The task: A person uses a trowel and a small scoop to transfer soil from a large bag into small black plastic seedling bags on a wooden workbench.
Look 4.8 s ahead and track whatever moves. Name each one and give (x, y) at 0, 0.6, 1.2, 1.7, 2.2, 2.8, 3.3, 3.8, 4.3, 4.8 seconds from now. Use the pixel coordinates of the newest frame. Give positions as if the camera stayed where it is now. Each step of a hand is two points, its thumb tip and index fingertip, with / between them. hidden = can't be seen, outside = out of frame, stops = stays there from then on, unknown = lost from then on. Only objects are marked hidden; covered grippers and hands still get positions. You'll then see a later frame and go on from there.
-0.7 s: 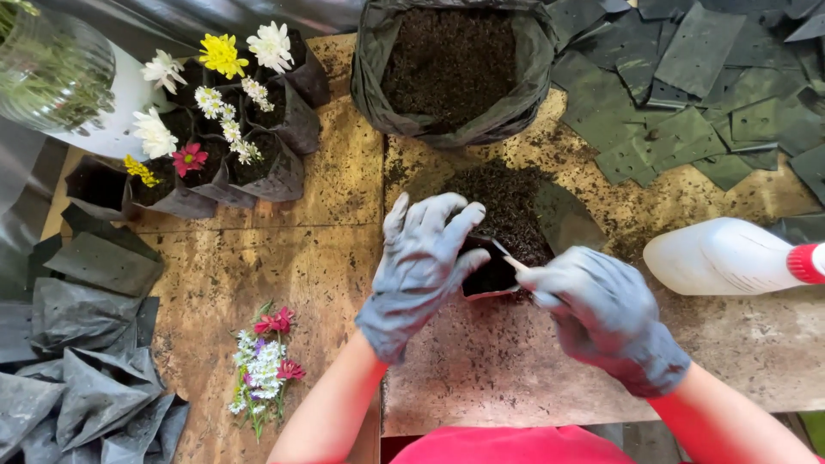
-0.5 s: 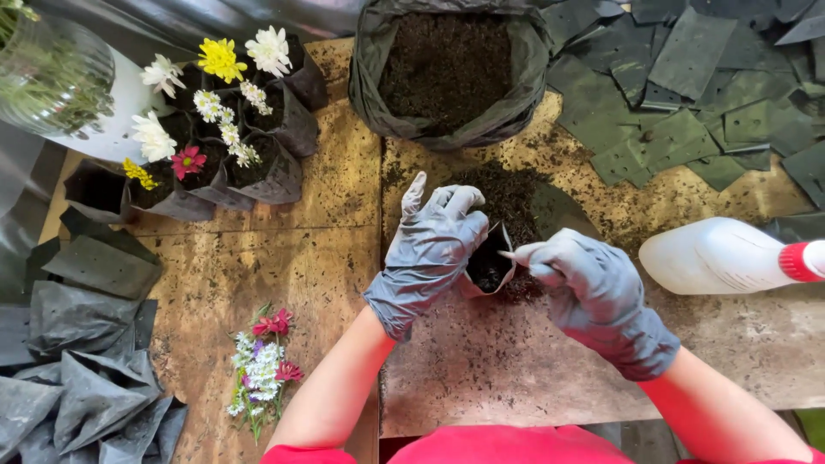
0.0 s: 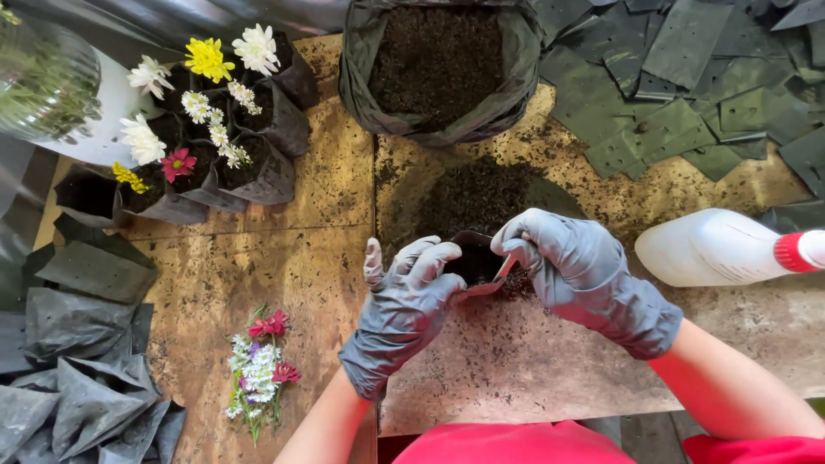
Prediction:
small open black seedling bag: (476, 264) (474, 269) (461, 279) (474, 275) (473, 279) (468, 281) (464, 284) (466, 279) (472, 283) (462, 288)
thin wooden stick: (505, 266) (504, 272) (472, 271) (493, 265) (495, 292) (465, 279) (468, 288) (489, 273) (505, 281) (500, 273)
left hand: (470, 295)/(459, 288) (467, 317)/(467, 299) (462, 311)/(434, 236) (473, 311)/(472, 286) (486, 319)/(483, 301) (440, 287)/(441, 270) (421, 283)/(440, 279) (425, 280)/(442, 277) (490, 322)/(484, 287) (424, 302)/(430, 277)
right hand: (509, 238)/(512, 254) (509, 286)/(513, 290) (491, 278)/(489, 281) (506, 278)/(498, 272) (496, 276)/(498, 280) (482, 279)/(483, 284) (498, 309)/(481, 298) (522, 300)/(506, 292) (509, 264)/(509, 271) (514, 288)/(507, 287)

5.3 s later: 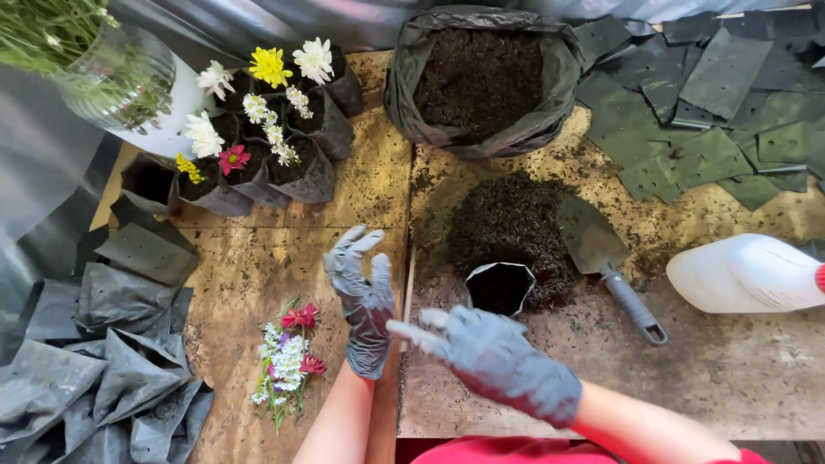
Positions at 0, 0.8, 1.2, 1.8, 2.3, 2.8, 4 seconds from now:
small open black seedling bag: (499, 289) (496, 296) (502, 294) (504, 291) (495, 293) (498, 293) (493, 308)
metal trowel with gray handle: (602, 256) (672, 313) (607, 321) (625, 309) (588, 313) (543, 286) (619, 281)
thin wooden stick: (409, 294) (416, 251) stops
left hand: (379, 253)/(380, 238) (478, 326)/(469, 267) (476, 314)/(480, 268) (489, 287)/(481, 261) (479, 282)/(488, 242) (474, 281)/(488, 256) (471, 314)/(470, 299)
right hand: (444, 340)/(400, 320) (690, 361)/(672, 314) (620, 361)/(605, 319) (653, 362)/(636, 315) (644, 352)/(597, 310) (580, 307)/(562, 293) (528, 307)/(523, 267)

